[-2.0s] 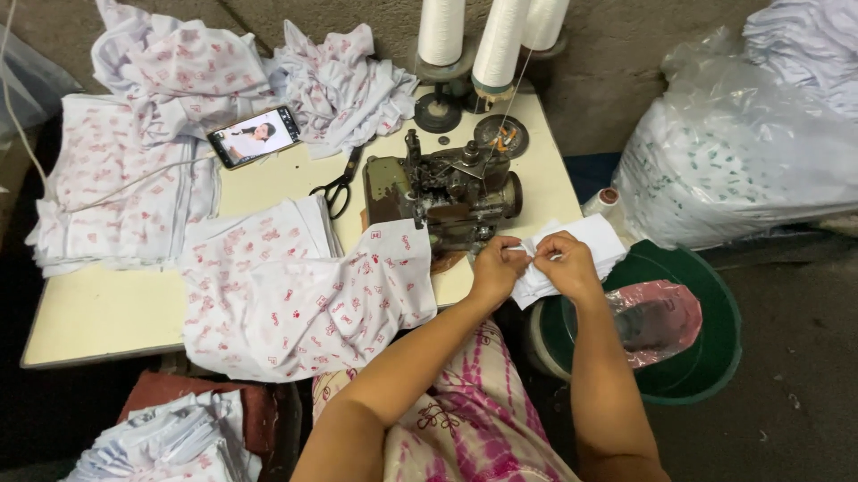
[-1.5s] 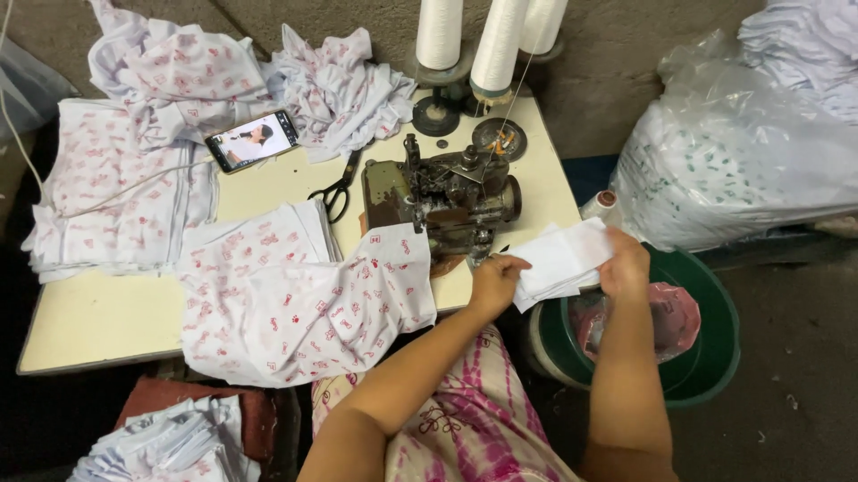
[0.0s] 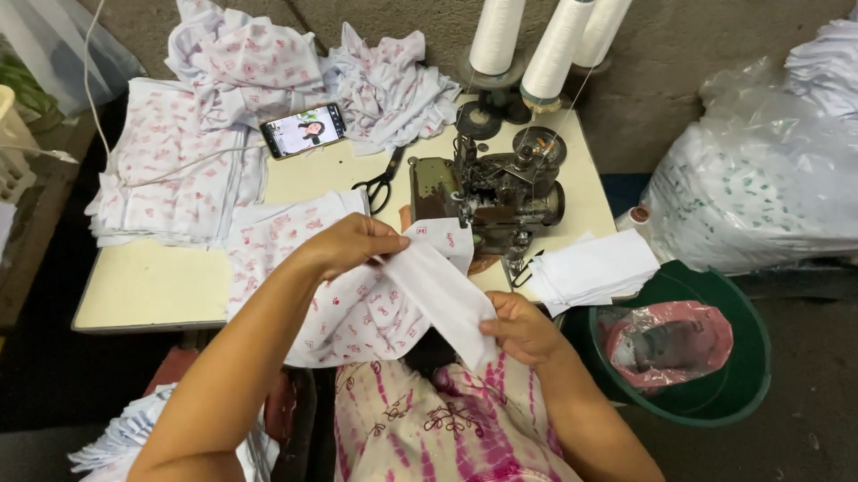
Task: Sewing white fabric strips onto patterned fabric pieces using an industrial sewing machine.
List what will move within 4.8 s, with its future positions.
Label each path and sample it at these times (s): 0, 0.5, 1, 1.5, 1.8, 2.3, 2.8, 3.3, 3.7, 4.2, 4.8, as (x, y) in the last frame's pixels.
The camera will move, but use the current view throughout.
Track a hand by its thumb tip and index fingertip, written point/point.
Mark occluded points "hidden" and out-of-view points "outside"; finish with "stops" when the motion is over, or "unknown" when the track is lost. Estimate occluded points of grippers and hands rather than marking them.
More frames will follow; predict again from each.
white fabric strip: (440, 295) (483, 298) (446, 274) (458, 282) (466, 288) (469, 295) (463, 324) (458, 294) (457, 274) (451, 255) (449, 248)
pink-patterned white fabric piece: (369, 308) (369, 308) (369, 308) (369, 308) (369, 308) (369, 308) (387, 288) (372, 277) (370, 267) stops
left hand: (409, 241)/(408, 252) (450, 256)/(436, 246) (412, 217)/(410, 209) (444, 216)/(448, 214) (459, 221)/(456, 211) (454, 228)/(448, 220) (487, 270)/(468, 234) (454, 268)/(469, 250) (467, 265)/(471, 248) (466, 259)/(469, 243) (463, 248)/(469, 236)
right hand: (473, 326)/(470, 314) (516, 378)/(486, 347) (479, 332)/(477, 330) (471, 347)/(470, 348) (476, 350)/(474, 351) (485, 357)/(486, 364) (465, 360)/(464, 347) (461, 338)/(458, 320) (480, 264)/(468, 255) stops

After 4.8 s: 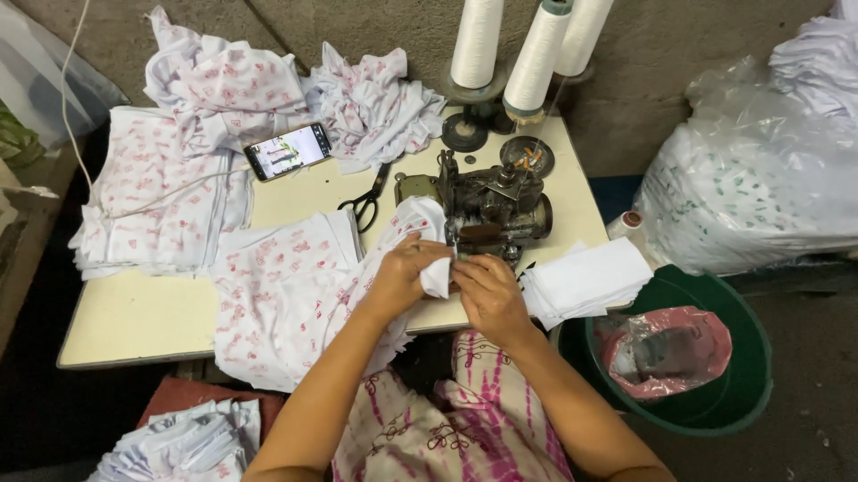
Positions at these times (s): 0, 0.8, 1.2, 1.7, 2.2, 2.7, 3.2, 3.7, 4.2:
white fabric strip: (436, 268) (434, 233) (431, 218) (424, 209) (414, 211) (394, 268) (410, 311) (399, 329) (392, 333)
pink-patterned white fabric piece: (342, 311) (341, 296) (340, 296) (336, 291) (331, 304) (339, 316) (371, 320) (342, 325) (342, 330)
left hand: (450, 267)/(455, 254) (446, 272)/(454, 264) (448, 267)/(455, 262) (449, 266)/(451, 262) (436, 241)/(437, 235) (442, 277)/(440, 273) (354, 291)/(341, 271) (295, 310)/(294, 317) (302, 306)/(302, 306)
right hand: (462, 281)/(450, 276) (463, 279)/(456, 277) (463, 276)/(453, 273) (462, 294)/(459, 278) (455, 329)/(459, 312) (443, 323)/(443, 313) (423, 324)/(433, 337) (468, 440)/(402, 398) (404, 363)/(400, 351)

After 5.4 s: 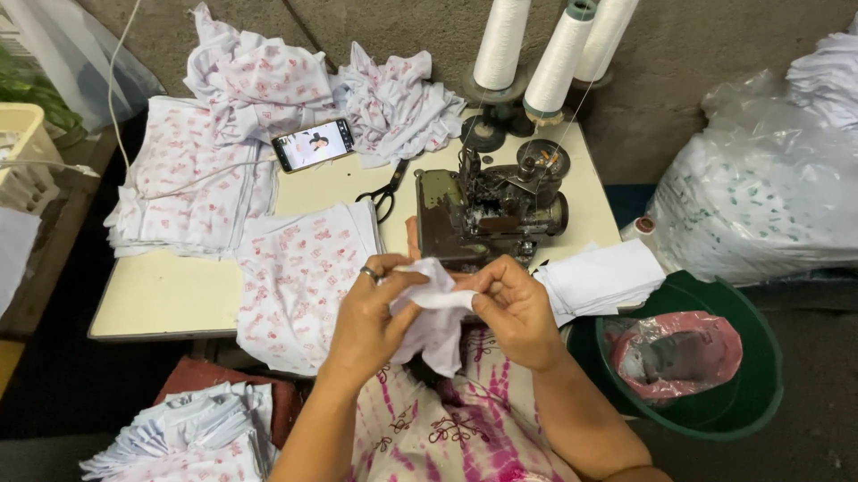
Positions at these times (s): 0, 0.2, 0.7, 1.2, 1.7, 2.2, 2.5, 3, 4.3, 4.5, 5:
white fabric strip: (440, 295) (449, 316) (435, 331) (217, 254) (293, 321) stops
white fabric strip: (605, 276) (605, 276) (605, 276) (605, 276) (605, 276) (605, 276) (605, 276) (622, 262) (621, 259) (621, 257) (676, 254)
pink-patterned white fabric piece: (429, 324) (446, 341) (465, 359) (384, 270) (361, 311) stops
left hand: (425, 297)/(425, 283) (427, 310)/(435, 307) (366, 355)/(373, 334) (436, 157)/(430, 163) (456, 257)/(455, 252) (490, 272)/(477, 238) (501, 287)/(504, 271) (546, 273)/(543, 266) (560, 272)/(548, 262) (557, 273)/(546, 264) (555, 293)/(564, 278)
right hand: (468, 294)/(475, 296) (472, 307)/(457, 294) (523, 303)/(519, 301) (487, 349)/(462, 309) (443, 325)/(435, 330) (462, 332)/(455, 325) (567, 279)/(572, 274) (573, 277)/(574, 276) (570, 278)/(572, 272) (572, 277)/(578, 273) (742, 257)/(753, 253)

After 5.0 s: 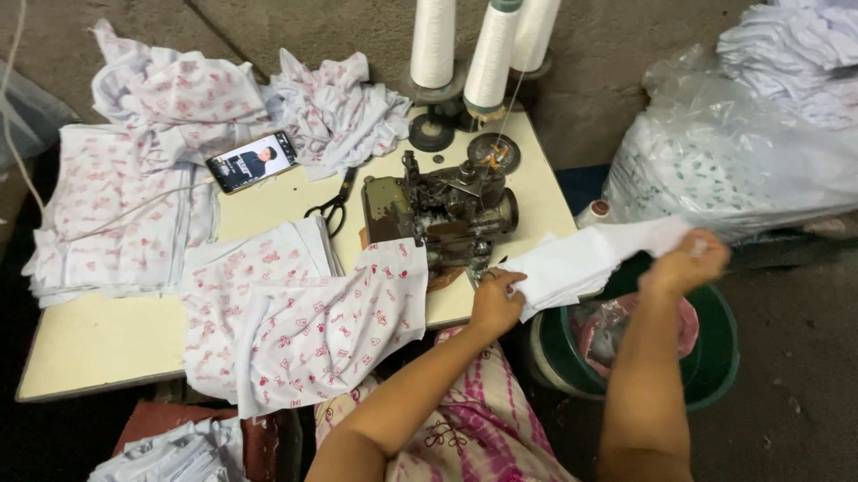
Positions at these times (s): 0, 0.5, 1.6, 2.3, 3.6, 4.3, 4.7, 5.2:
white fabric strip: (630, 241) (490, 288) (325, 332) (370, 301) (392, 345) (382, 324) (406, 327) (410, 335)
left hand: (518, 293)/(525, 276) (529, 320)/(486, 257) (391, 280)/(389, 285) (411, 277)/(410, 270) (398, 256)/(391, 270) (382, 242)/(381, 232) (417, 244)/(413, 235) (408, 251)/(403, 243)
right hand: (691, 239)/(700, 235) (519, 277)/(521, 233) (396, 302)/(396, 302) (415, 274)/(407, 277) (447, 384)/(436, 384) (446, 367)/(441, 360) (439, 378)/(441, 392) (443, 389)/(445, 398)

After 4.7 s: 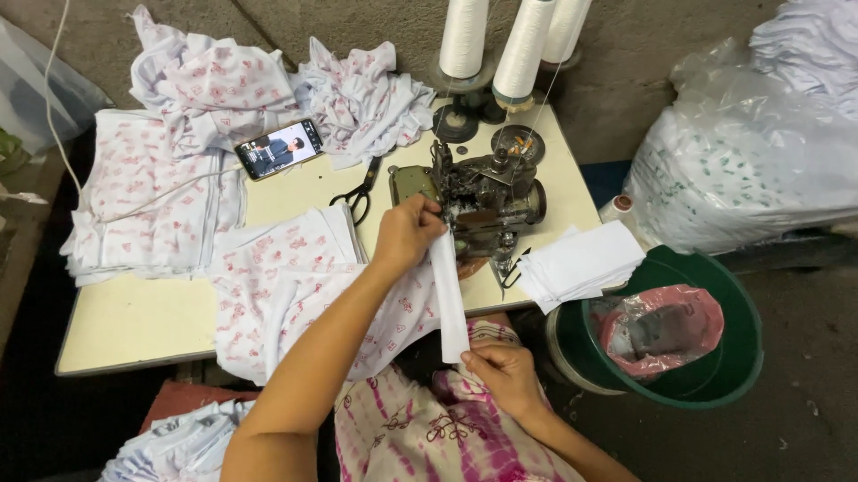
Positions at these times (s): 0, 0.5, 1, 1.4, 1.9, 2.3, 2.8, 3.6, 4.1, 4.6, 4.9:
white fabric strip: (276, 328) (276, 328) (274, 332) (274, 332) (271, 329) (271, 326) (272, 324) (273, 319) stops
white fabric strip: (448, 295) (449, 305) (447, 334) (444, 304) (436, 280) (438, 264) (440, 252) (429, 210) (427, 204) (417, 196) (411, 196)
pink-patterned white fabric piece: (375, 321) (375, 321) (346, 317) (342, 311) (339, 306) (338, 299) (341, 292) (345, 282) (346, 276) (332, 273) (327, 278)
left hand: (444, 226)/(440, 217) (434, 233)/(430, 225) (468, 276)/(450, 241) (435, 274)/(452, 254) (445, 267)/(451, 254) (448, 268)/(451, 253) (448, 263)/(450, 252) (446, 255)/(451, 251) (449, 254)/(449, 256) (449, 253)/(449, 247) (444, 243)/(444, 240)
right hand: (463, 356)/(465, 370) (466, 367)/(469, 376) (451, 367)/(453, 360) (448, 356)/(445, 352) (460, 266)/(451, 260) (458, 263)/(449, 258) (462, 262)/(453, 259) (458, 258)/(454, 258) (460, 259)/(453, 261) (492, 261)/(477, 254) (507, 262)/(495, 258)

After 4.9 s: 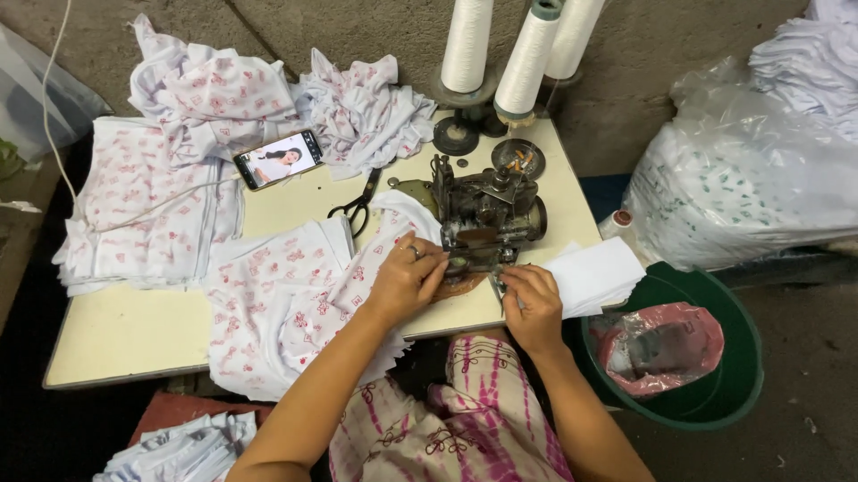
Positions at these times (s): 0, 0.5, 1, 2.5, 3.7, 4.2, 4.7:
white fabric strip: (269, 341) (272, 345) (278, 356) hidden hidden hidden hidden
white fabric strip: (416, 214) (412, 241) (401, 295) hidden hidden hidden hidden
pink-patterned white fabric piece: (332, 311) (322, 322) (342, 328) hidden hidden hidden hidden
pink-patterned white fabric piece: (265, 264) (265, 264) (265, 264) (265, 264) (277, 326) (280, 330) (352, 401)
left hand: (448, 262)/(448, 259) (404, 242)/(405, 221) (475, 284)/(474, 281) (365, 336)/(351, 320) (355, 398)/(354, 398) (369, 377)/(368, 381) (317, 353)/(329, 346)
right hand: (511, 283)/(499, 279) (444, 341)/(447, 319) (406, 328)/(405, 325) (395, 369)/(389, 356) (361, 382)/(366, 384) (377, 372)/(373, 372) (434, 375)/(425, 355)

